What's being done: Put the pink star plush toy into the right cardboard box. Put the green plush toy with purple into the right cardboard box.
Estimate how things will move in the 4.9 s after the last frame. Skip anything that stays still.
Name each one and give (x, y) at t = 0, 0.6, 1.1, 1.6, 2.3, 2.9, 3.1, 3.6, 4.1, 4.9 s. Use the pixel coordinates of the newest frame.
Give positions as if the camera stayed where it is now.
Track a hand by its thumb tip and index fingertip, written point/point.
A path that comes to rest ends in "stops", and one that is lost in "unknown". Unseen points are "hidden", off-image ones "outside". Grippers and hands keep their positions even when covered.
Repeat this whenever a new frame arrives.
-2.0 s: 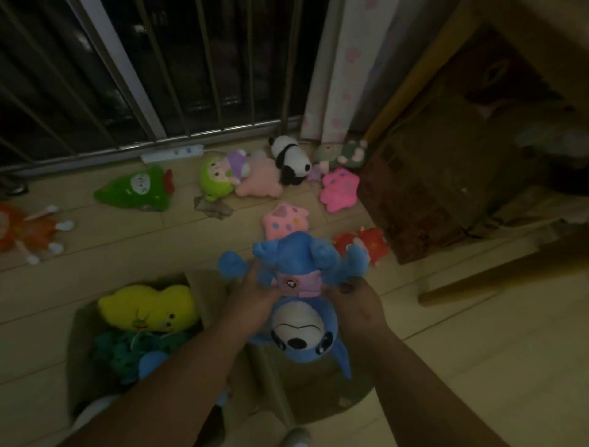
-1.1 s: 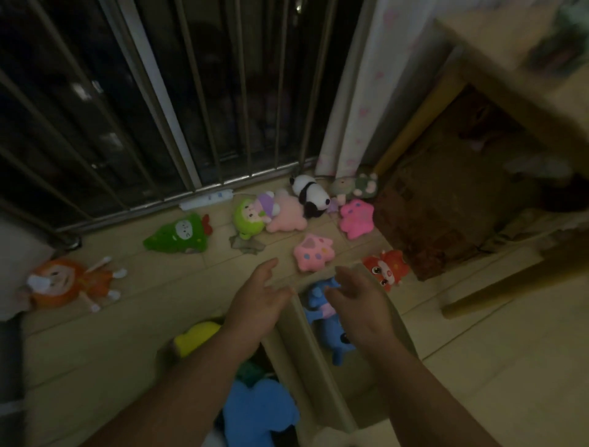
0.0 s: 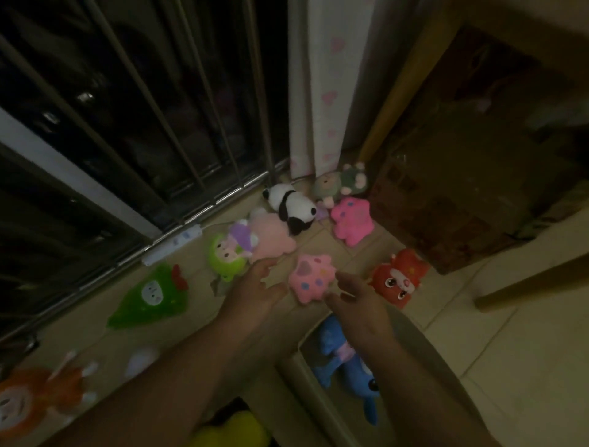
light pink star plush with colored dots: (312, 277) (313, 275) (309, 273) (330, 267) (373, 349) (354, 340) stops
left hand: (286, 285)/(279, 262) (302, 269)/(299, 257) (297, 257)/(300, 250) (310, 250)/(319, 227) (383, 354)/(406, 330) (346, 351)/(351, 313) (351, 347)/(358, 309) (274, 280)/(277, 254) (232, 242)/(233, 225) (231, 234)/(229, 230)
right hand: (325, 293)/(335, 273) (310, 275)/(324, 270) (306, 265)/(321, 271) (328, 259)/(356, 256) (418, 388)/(432, 375) (415, 368)/(426, 350) (431, 357)/(434, 340) (307, 268)/(322, 256) (244, 255)/(254, 250) (223, 248)/(242, 238)

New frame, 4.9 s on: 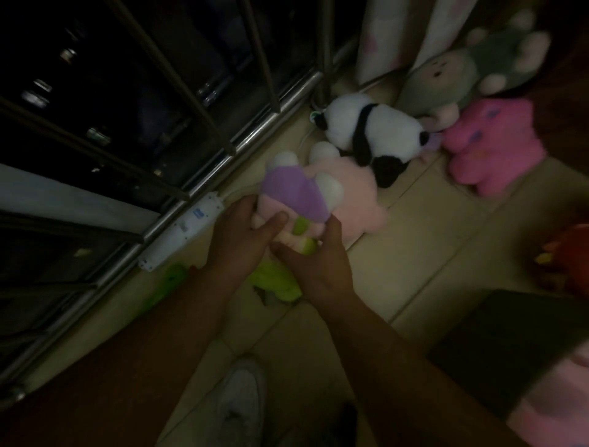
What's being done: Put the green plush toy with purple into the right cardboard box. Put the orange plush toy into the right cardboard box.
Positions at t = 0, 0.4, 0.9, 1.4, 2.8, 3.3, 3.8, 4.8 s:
green and purple plush doll: (291, 226) (409, 251) outside outside outside stops
left hand: (287, 214)/(277, 204) outside/(479, 226) unknown
right hand: (274, 245)/(308, 216) outside unknown

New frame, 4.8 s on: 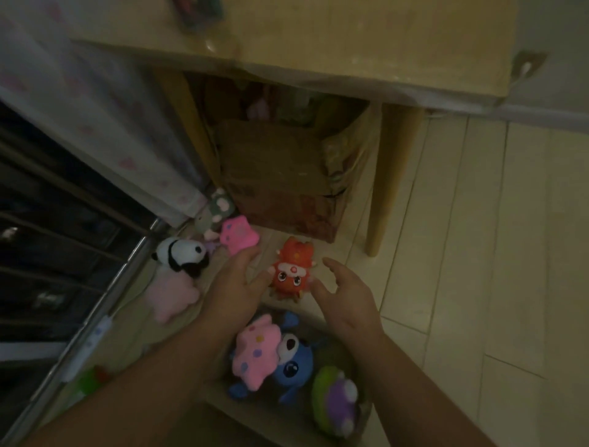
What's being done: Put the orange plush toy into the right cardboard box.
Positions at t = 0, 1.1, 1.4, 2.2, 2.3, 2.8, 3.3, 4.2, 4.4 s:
orange-red dragon plush toy: (293, 269) (290, 268) (293, 268) (304, 260) (310, 264) (308, 287) (289, 363) (303, 376) (303, 376)
left hand: (269, 267)/(262, 249) (286, 263)/(285, 249) (284, 277)/(288, 254) (285, 277)/(291, 237) (291, 285)/(298, 240) (288, 334)/(291, 267) outside/(223, 359) (239, 431)/(254, 369) (231, 429)/(240, 365)
right hand: (311, 275)/(322, 253) (278, 274)/(298, 261) (281, 279)/(302, 258) (278, 276)/(301, 249) (287, 284)/(310, 251) (285, 336)/(313, 279) outside/(249, 382) outside/(296, 404) outside/(285, 398)

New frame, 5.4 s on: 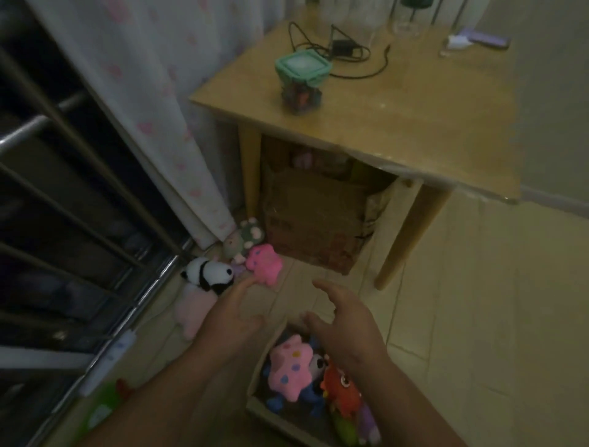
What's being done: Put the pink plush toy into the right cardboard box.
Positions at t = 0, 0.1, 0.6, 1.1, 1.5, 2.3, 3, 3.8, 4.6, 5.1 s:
pale pink round plush toy: (194, 309) (194, 309) (194, 309) (194, 309) (203, 313) (197, 309) (255, 301) (326, 344) (326, 374) (326, 374)
left hand: (266, 314)/(261, 274) (262, 305)/(253, 267) (195, 285)/(187, 259) (191, 301)/(186, 283) (198, 310)/(188, 292) (184, 301)/(172, 289) (243, 301)/(212, 278) (305, 401)/(276, 341) (313, 446)/(284, 389) (253, 408)/(225, 351)
right hand: (303, 309)/(313, 274) (296, 296)/(304, 265) (212, 286)/(219, 266) (201, 305)/(206, 291) (202, 315)/(209, 299) (191, 311)/(196, 288) (259, 320)/(263, 278) (319, 446)/(345, 385) outside/(366, 421) (305, 428)/(319, 375)

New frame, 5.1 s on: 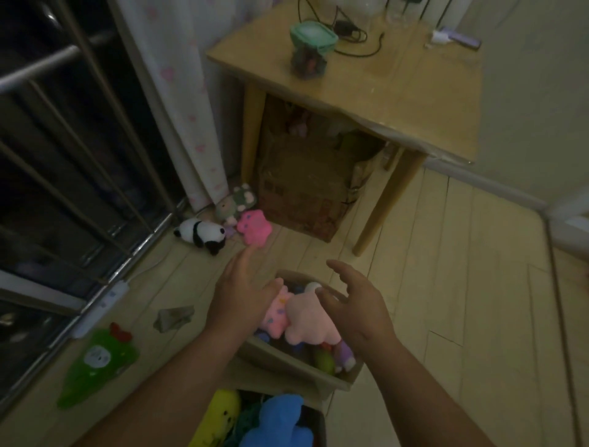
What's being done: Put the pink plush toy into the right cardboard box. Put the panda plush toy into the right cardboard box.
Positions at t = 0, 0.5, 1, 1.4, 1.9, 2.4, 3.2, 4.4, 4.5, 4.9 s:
panda plush toy: (201, 234) (201, 234) (201, 234) (201, 234) (201, 234) (200, 229) (209, 208) (243, 305) (241, 322) (301, 333)
left hand: (280, 276)/(257, 239) (303, 218)/(279, 190) (291, 203)/(275, 181) (235, 195)/(221, 183) (203, 225)/(192, 212) (206, 229)/(187, 221) (216, 211)/(198, 200) (261, 305)/(225, 268) (260, 320)/(224, 281) (308, 334)/(276, 298)
right hand: (318, 285)/(328, 256) (321, 221)/(326, 195) (323, 199)/(322, 181) (251, 199)/(255, 186) (213, 230)/(216, 218) (206, 242)/(215, 225) (218, 227)/(222, 210) (265, 342)/(275, 300) (263, 361)/(274, 316) (314, 370)/(323, 326)

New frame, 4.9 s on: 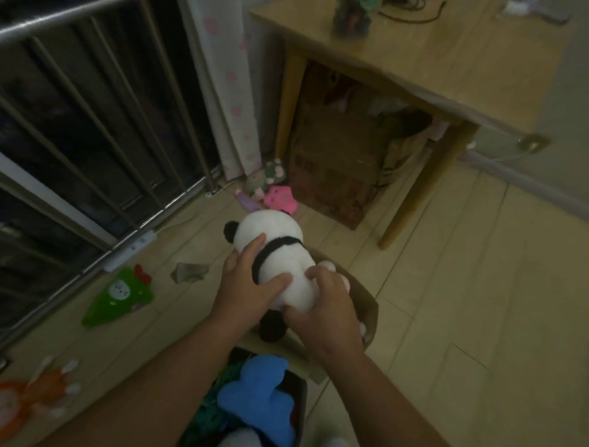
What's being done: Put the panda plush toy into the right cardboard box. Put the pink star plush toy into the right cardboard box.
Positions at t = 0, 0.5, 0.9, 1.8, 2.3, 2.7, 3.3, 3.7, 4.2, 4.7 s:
panda plush toy: (275, 260) (280, 244) (282, 249) (289, 275) (282, 282) (281, 288) stops
left hand: (288, 271)/(262, 230) (293, 254)/(263, 209) (289, 252)/(272, 214) (290, 268)/(293, 247) (272, 271)/(278, 254) (269, 248)/(273, 236) (257, 163)/(262, 152) (278, 117)/(280, 109) (296, 136)/(294, 121) (280, 179)/(279, 172)
right hand: (286, 307)/(306, 267) (290, 292)/(314, 245) (279, 278)/(305, 243) (273, 274)/(301, 261) (266, 285)/(280, 268) (282, 256)/(292, 245) (277, 164)/(287, 151) (295, 115)/(304, 105) (321, 127)/(324, 118) (290, 182)/(295, 176)

